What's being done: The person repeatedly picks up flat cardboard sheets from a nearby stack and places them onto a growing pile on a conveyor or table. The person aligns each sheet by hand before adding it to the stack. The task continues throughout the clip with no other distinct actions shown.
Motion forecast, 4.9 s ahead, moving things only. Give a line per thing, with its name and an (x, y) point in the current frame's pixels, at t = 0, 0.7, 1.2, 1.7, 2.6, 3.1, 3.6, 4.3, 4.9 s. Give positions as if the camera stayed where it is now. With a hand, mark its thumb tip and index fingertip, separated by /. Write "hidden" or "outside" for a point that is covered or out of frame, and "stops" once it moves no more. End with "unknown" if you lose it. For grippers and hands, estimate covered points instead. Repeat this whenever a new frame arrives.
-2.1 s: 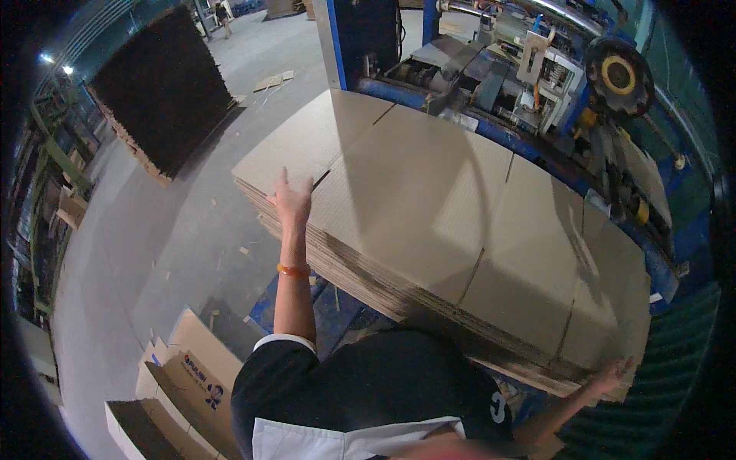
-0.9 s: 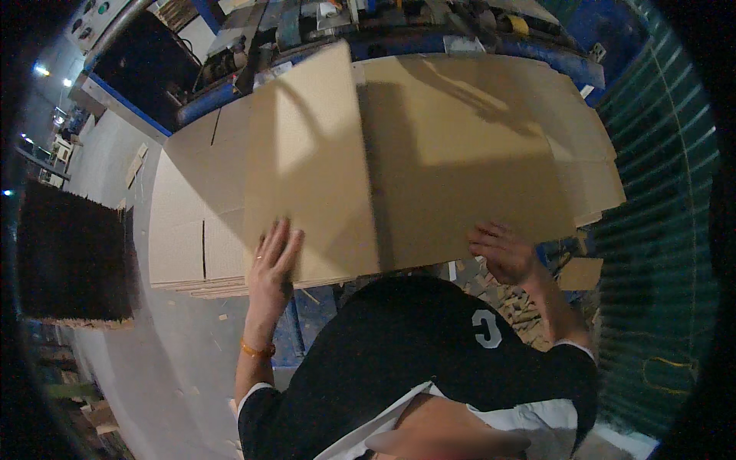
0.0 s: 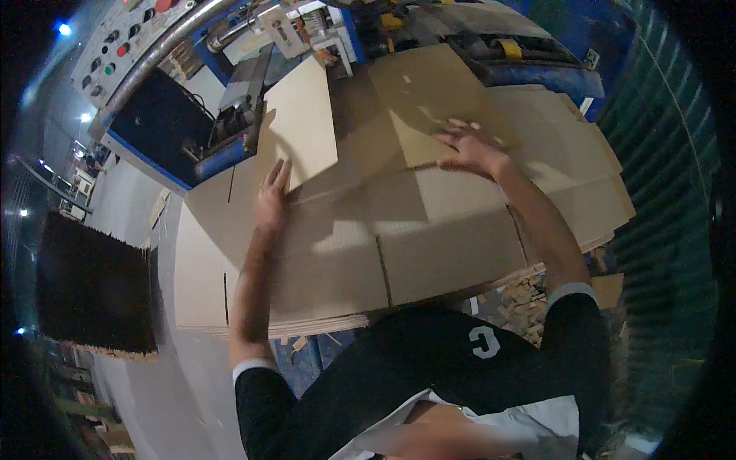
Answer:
flat cardboard box blank: (385, 230) (395, 190) (379, 198) (354, 238) (374, 138) (366, 70) hidden hidden hidden
flat cardboard box blank: hidden hidden (388, 283) (388, 283) (388, 283) (388, 283) (394, 187) (392, 201) (395, 221)
left hand: (294, 194)/(287, 162) (208, 300)/(192, 309) (130, 303)/(132, 291) (218, 325)/(209, 311) (295, 212)/(297, 180) (237, 232)/(204, 224) (191, 303)/(187, 306) (163, 291)/(155, 281) (308, 308)/(325, 281)
right hand: (445, 169)/(440, 136) (575, 216)/(597, 210) (596, 195)/(613, 193) (537, 289)/(537, 268) (471, 185)/(468, 149) (522, 183)/(528, 156) (578, 213)/(596, 206) (617, 182)/(630, 172) (507, 287)/(491, 274)

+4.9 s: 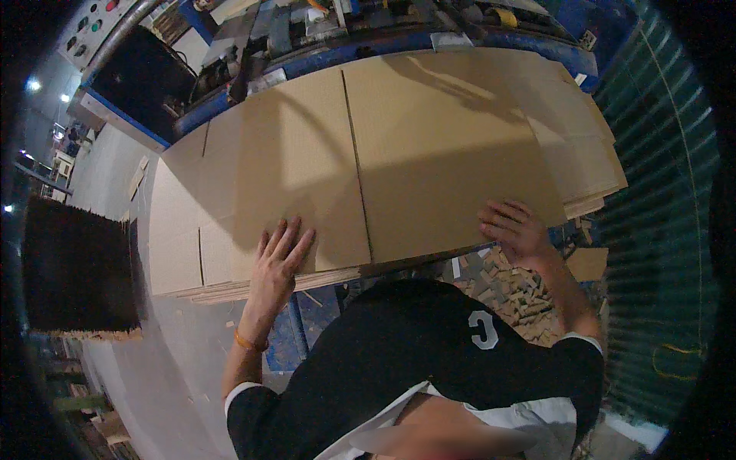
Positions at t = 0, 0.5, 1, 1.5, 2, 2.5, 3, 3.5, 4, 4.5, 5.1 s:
flat cardboard box blank: (385, 167) (356, 97) (345, 34) hidden hidden hidden hidden hidden hidden hidden hidden
flat cardboard box blank: (201, 207) (201, 207) (201, 207) (330, 160) (310, 159) (349, 176) (355, 167) (360, 146) (371, 134) (359, 76) (351, 12)
flat cardboard box blank: hidden hidden hidden hidden (185, 205) (185, 205) (185, 205) (185, 205) (185, 205) (185, 205) (388, 136)
left hand: (292, 260)/(310, 230) (280, 166)/(284, 132) (244, 156)/(211, 137) (192, 258)/(175, 272) (116, 247)/(115, 244) (202, 278)/(192, 258) (267, 269)/(280, 249) (218, 250)/(222, 216) (278, 247)/(283, 222) (263, 153)/(269, 126) (184, 256)/(168, 268)
right hand: (499, 241)/(484, 225) (465, 152)/(460, 113) (507, 136)/(513, 111) (578, 169)/(591, 166) (598, 143)/(610, 145) (537, 223)/(538, 204) (459, 253)/(445, 224) (502, 203)/(492, 168) (496, 200)/(490, 158) (455, 130)/(454, 103) (563, 169)/(586, 163)

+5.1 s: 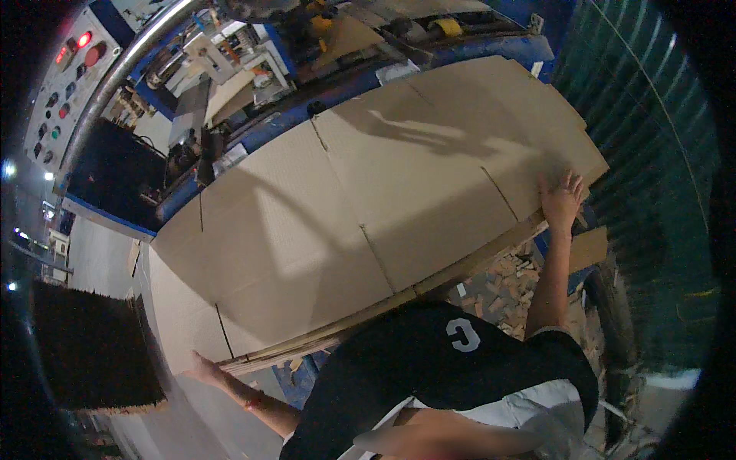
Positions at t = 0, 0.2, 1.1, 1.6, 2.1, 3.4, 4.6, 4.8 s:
flat cardboard box blank: (351, 201) (353, 196) (366, 242) (343, 200) (320, 116) hidden hidden hidden
flat cardboard box blank: hidden hidden (196, 296) (196, 296) (196, 296) (353, 241) (362, 196) (359, 196)
left hand: (192, 336)/(180, 348) (205, 343)/(197, 353) (256, 345)/(248, 326) (268, 299)/(266, 268) (243, 197)/(227, 172) (189, 370)/(182, 360) (237, 247)/(219, 232) (240, 243)/(222, 228)
right hand: (539, 175)/(562, 161) (545, 177)/(564, 167) (487, 287)/(474, 284) (458, 236)/(441, 199) (398, 142)/(393, 114) (561, 268)/(579, 241) (485, 108)/(486, 111) (479, 109)/(484, 111)

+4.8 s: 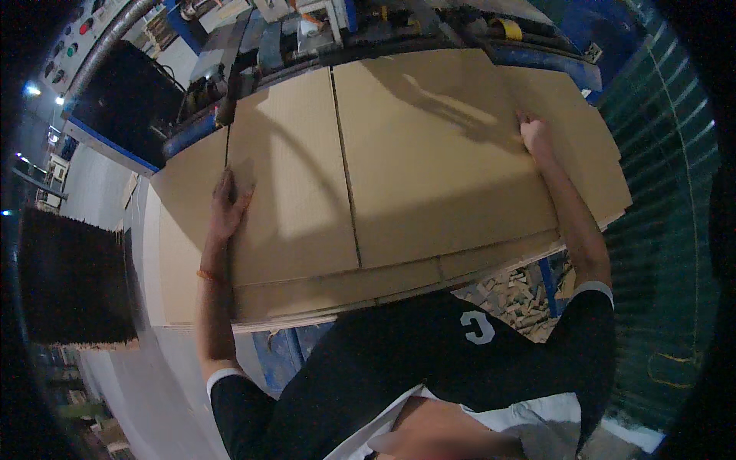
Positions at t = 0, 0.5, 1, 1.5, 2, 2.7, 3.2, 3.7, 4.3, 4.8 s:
flat cardboard box blank: (379, 167) (374, 155) (361, 124) (352, 61) hidden hidden hidden hidden hidden hidden
flat cardboard box blank: (391, 276) (391, 276) (391, 276) (391, 276) (319, 202) (350, 225) (376, 193) (375, 204) (371, 174) (351, 97)
left hand: (246, 190)/(231, 171) (297, 254)/(272, 204) (268, 219)/(272, 185) (299, 156)/(279, 122) (376, 292)/(362, 253) (178, 354)/(183, 313) (162, 283)/(168, 273) (206, 291)/(198, 282) (272, 269)/(284, 243) (268, 172)/(274, 142)
right hand: (518, 113)/(521, 117) (503, 205)/(503, 164) (482, 201)/(476, 159) (437, 93)/(434, 78) (433, 44)/(443, 41) (564, 281)/(595, 255) (607, 241)/(614, 258) (560, 257)/(571, 239) (481, 244)/(468, 225) (446, 152)/(433, 117)

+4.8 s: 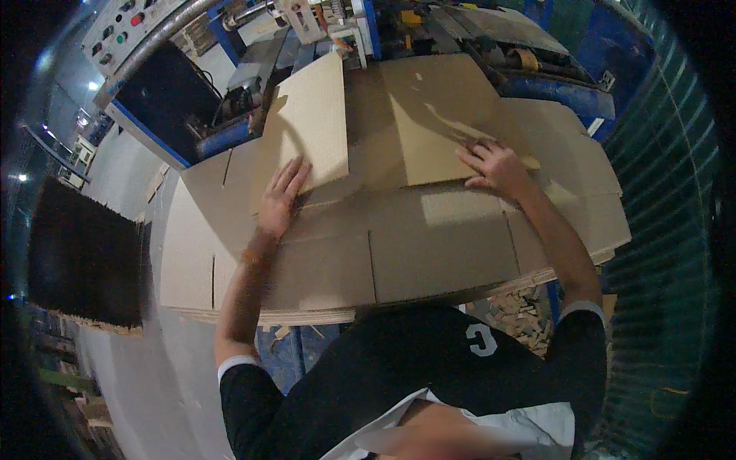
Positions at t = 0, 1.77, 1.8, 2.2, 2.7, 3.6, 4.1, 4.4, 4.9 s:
flat cardboard box blank: (385, 236) (324, 199) (322, 199) (355, 253) (399, 217) (395, 106) hidden hidden hidden
flat cardboard box blank: hidden (334, 272) (334, 272) (334, 272) (334, 272) (334, 272) (400, 211) (396, 207) (391, 236)
left hand: (300, 190)/(310, 162) (168, 250)/(169, 245) (169, 253)/(169, 247) (209, 317)/(194, 299) (308, 303)/(324, 278) (279, 178)/(261, 153) (189, 285)/(165, 293) (172, 292)/(174, 286) (228, 325)/(219, 304)
right hand: (471, 186)/(461, 151) (542, 168)/(547, 149) (551, 168)/(556, 150) (623, 273)/(638, 264) (493, 299)/(481, 282) (484, 168)/(490, 137) (587, 236)/(609, 233) (618, 219)/(625, 212) (478, 331)/(462, 319)

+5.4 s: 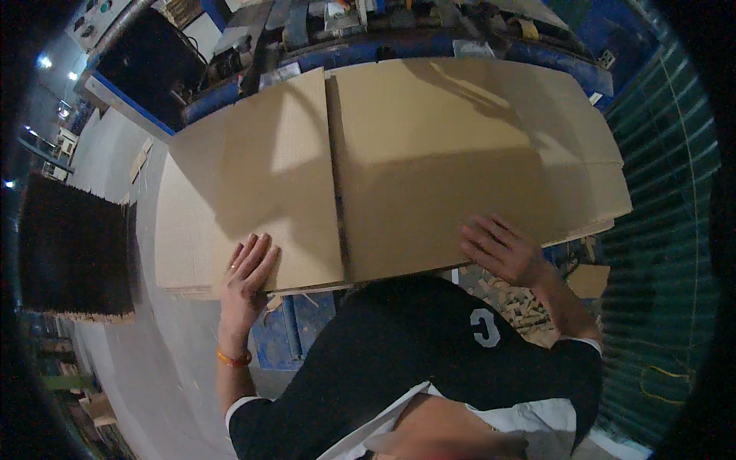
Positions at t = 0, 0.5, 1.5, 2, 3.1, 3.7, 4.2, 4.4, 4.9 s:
flat cardboard box blank: (374, 172) (396, 142) (372, 22) hidden hidden hidden hidden hidden hidden
flat cardboard box blank: (575, 155) (575, 155) (575, 155) (445, 144) (400, 159) (374, 52) outside hidden hidden
flat cardboard box blank: hidden hidden hidden hidden (202, 203) (202, 203) (405, 158) (409, 158) (356, 155)
left hand: (264, 270)/(274, 246) (243, 250)/(248, 231) (219, 181)/(191, 171) (171, 256)/(157, 267) (291, 253)/(305, 227) (292, 114)/(289, 83) (180, 258)/(173, 266) (179, 250)/(169, 266) (112, 245)/(100, 247)
right hand: (482, 259)/(469, 244) (503, 239)/(488, 222) (516, 148)/(527, 123) (594, 195)/(605, 195) (501, 238)/(495, 222) (462, 107)/(461, 85) (575, 209)/(593, 208) (579, 194)/(592, 194) (609, 184)/(619, 183)

